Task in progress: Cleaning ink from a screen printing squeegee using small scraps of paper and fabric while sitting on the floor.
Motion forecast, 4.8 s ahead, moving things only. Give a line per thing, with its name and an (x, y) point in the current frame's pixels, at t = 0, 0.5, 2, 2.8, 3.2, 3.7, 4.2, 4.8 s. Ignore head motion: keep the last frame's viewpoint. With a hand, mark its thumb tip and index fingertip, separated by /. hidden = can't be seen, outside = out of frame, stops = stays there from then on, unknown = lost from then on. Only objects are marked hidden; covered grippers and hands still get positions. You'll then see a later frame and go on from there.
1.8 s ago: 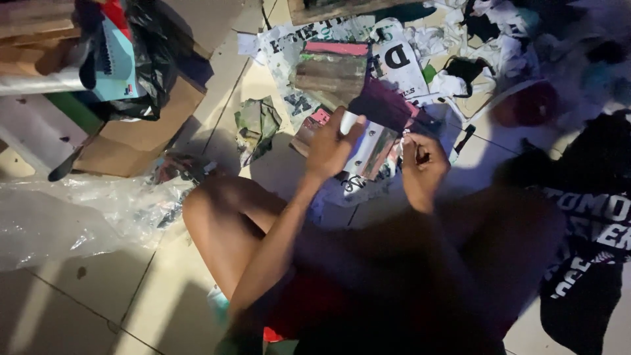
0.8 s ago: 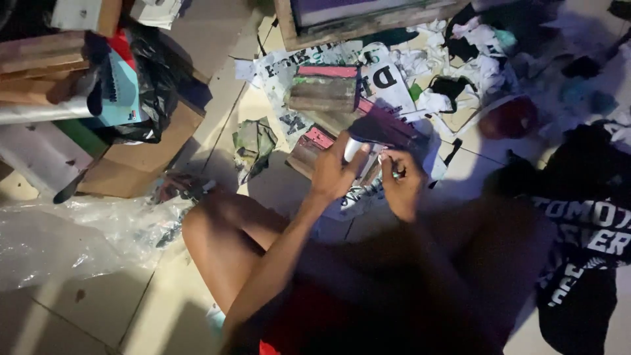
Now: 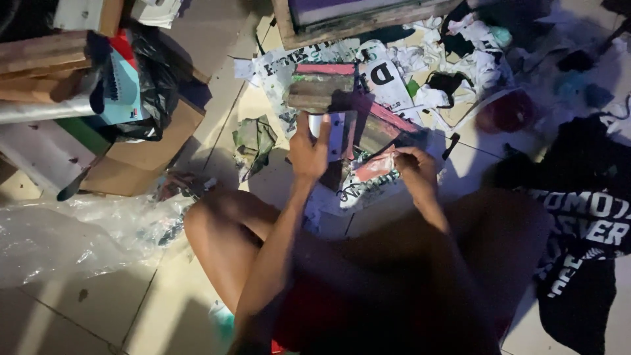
small metal-handled squeegee: (333, 135) (333, 137) (345, 139) (358, 154) (338, 141) (349, 144) (353, 153) (353, 150)
ink-stained white fabric scrap: (380, 166) (360, 174) (394, 157) (384, 149) (367, 158) (376, 155) stops
left hand: (331, 115)/(319, 114) (331, 119)/(321, 124) (352, 124)/(338, 127) (361, 142)/(345, 135) (325, 125)/(321, 127) (341, 126)/(341, 138) (346, 131)/(342, 144) (350, 130)/(346, 142)
right hand: (394, 154)/(394, 149) (368, 187)/(359, 185) (389, 161)/(395, 153) (383, 161)/(380, 147) (368, 175)/(361, 162) (375, 169)/(370, 154) (381, 163)/(376, 146) (380, 165)/(374, 148)

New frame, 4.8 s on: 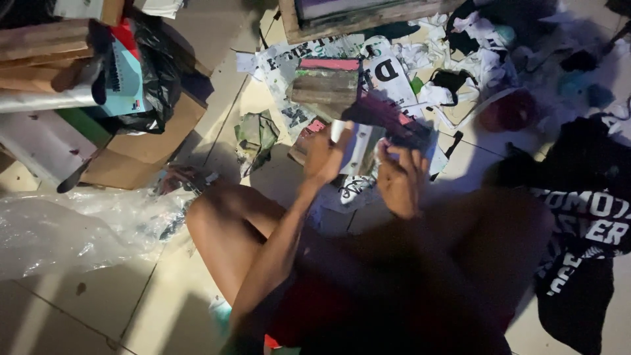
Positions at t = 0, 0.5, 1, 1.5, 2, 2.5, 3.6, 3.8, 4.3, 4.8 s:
small metal-handled squeegee: (357, 147) (345, 136) (355, 148) (339, 129) (365, 151) (352, 145) (350, 135) (354, 137) (360, 137) (345, 131)
ink-stained white fabric scrap: (383, 148) (365, 155) (382, 144) (356, 168) (395, 150) (368, 159) (361, 173) (362, 178) (378, 177) (395, 159)
left hand: (355, 126)/(350, 139) (337, 115)/(333, 128) (353, 126)/(349, 139) (317, 112)/(320, 113) (372, 131)/(365, 137) (348, 122)/(344, 134) (337, 108)/(320, 126) (351, 122)/(343, 127) (365, 123)/(351, 127) (341, 115)/(332, 121)
right hand: (383, 162)/(379, 145) (364, 173)/(356, 160) (380, 158)/(373, 146) (365, 176)/(354, 165) (392, 145)/(390, 133) (371, 177)/(359, 162) (369, 164)/(369, 167) (360, 194)/(368, 170) (380, 163)/(374, 173) (404, 156)/(403, 153)

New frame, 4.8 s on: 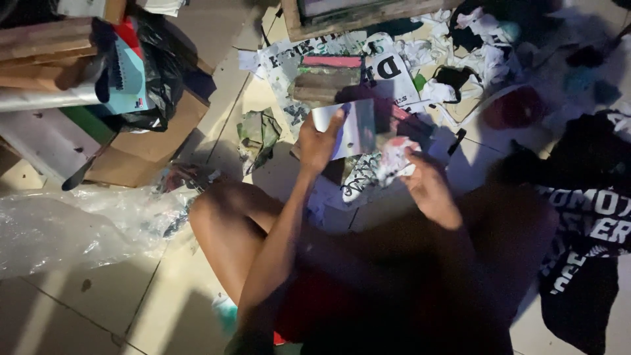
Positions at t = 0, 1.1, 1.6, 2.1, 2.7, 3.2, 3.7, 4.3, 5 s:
small metal-handled squeegee: (346, 129) (361, 149) (356, 146) (360, 153) (359, 149) (364, 152) stops
ink-stained white fabric scrap: (396, 158) (414, 149) (378, 161) (384, 145) (382, 144) (406, 142) (396, 154) (389, 145) (391, 152)
left hand: (342, 114)/(334, 119) (366, 128)/(357, 140) (360, 124)/(353, 135) (366, 131)/(359, 142) (365, 128)/(357, 130) (371, 134)/(362, 135) (361, 123)/(357, 136) (372, 130)/(361, 138) (370, 131)/(359, 138)
right hand: (406, 154)/(405, 151) (410, 148)/(407, 140) (383, 159)/(376, 150) (381, 163)/(376, 148) (377, 163)/(375, 148) (408, 150)/(406, 142) (394, 161)/(390, 151) (390, 158)/(382, 145) (392, 156)/(388, 142)

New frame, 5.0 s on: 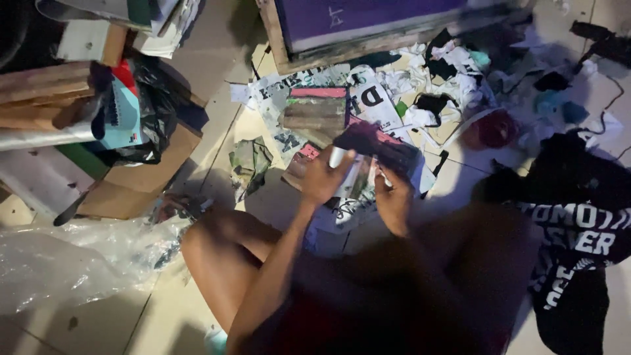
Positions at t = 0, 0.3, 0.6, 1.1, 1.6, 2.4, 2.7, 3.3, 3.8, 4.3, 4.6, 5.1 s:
small metal-handled squeegee: (353, 173) (349, 174) (341, 168) (330, 155) (345, 166) (345, 163) (356, 174) (334, 161) (352, 173) (352, 177) (339, 168) (348, 172)
ink-stained white fabric scrap: (379, 173) (371, 169) (362, 175) (365, 184) (379, 172) (368, 175) (377, 165) (363, 172) (376, 170) (382, 164) (368, 172) (379, 169)
left hand: (357, 153)/(347, 160) (353, 152)/(347, 161) (346, 146)/(337, 163) (325, 135)/(321, 153) (350, 147)/(339, 156) (350, 146)/(344, 155) (363, 159)/(354, 160) (335, 143)/(329, 147) (357, 157)/(350, 156) (355, 160)/(352, 156) (341, 152)/(336, 155) (353, 158)/(350, 156)
right hand: (380, 177)/(376, 163) (374, 177)/(367, 168) (365, 187)/(357, 176) (366, 182)/(366, 180) (375, 171)/(375, 167) (369, 190)/(366, 172) (383, 182)/(379, 165) (366, 192)/(358, 177) (379, 187)/(373, 170) (382, 178)/(377, 160) (367, 191)/(359, 179) (371, 185)/(365, 172)

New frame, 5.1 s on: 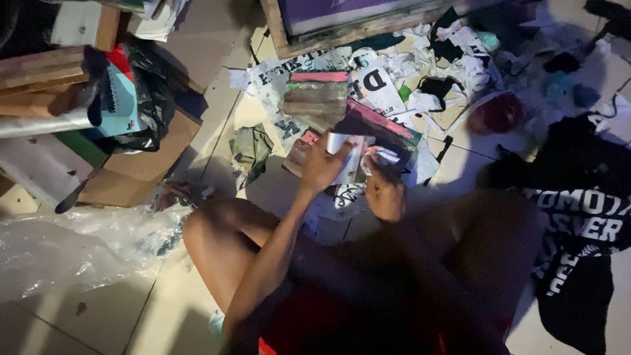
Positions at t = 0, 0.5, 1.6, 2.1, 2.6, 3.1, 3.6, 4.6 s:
small metal-handled squeegee: (349, 159) (343, 155) (338, 154) (349, 162) (336, 155) (348, 156) (346, 154) (340, 153)
ink-stained white fabric scrap: (381, 156) (372, 156) (367, 159) (382, 153) (365, 158) (365, 161) (370, 164) (367, 156)
left hand: (354, 144)/(350, 142) (346, 139)/(342, 143) (344, 138)/(336, 142) (354, 148)/(346, 147) (338, 137)/(334, 143) (356, 143)/(347, 148) (350, 140)/(340, 147) (340, 131)/(334, 143)
right hand: (372, 172)/(366, 158) (372, 174)/(362, 161) (366, 177)/(356, 166) (374, 168)/(364, 154) (362, 174)/(351, 164) (368, 171)/(360, 160) (376, 165)/(372, 164) (360, 170)/(363, 150)

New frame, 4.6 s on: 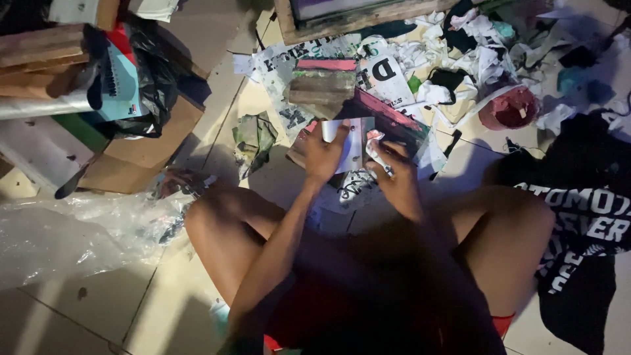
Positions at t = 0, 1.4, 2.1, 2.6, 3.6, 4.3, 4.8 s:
small metal-handled squeegee: (348, 144) (358, 149) (364, 157) stops
ink-stained white fabric scrap: (376, 148) (388, 149) (388, 146) (390, 147) (400, 147) (396, 144) (396, 143)
left hand: (349, 121)/(341, 134) (357, 128)/(350, 138) (372, 136)/(366, 135) (369, 142)/(363, 134) (372, 138)/(365, 131) (376, 141)/(370, 134) (377, 144)/(372, 127)
right hand: (368, 162)/(372, 142) (393, 145)/(397, 141) (385, 147)/(390, 148) (388, 148)/(391, 145) (398, 143)/(402, 146) stops

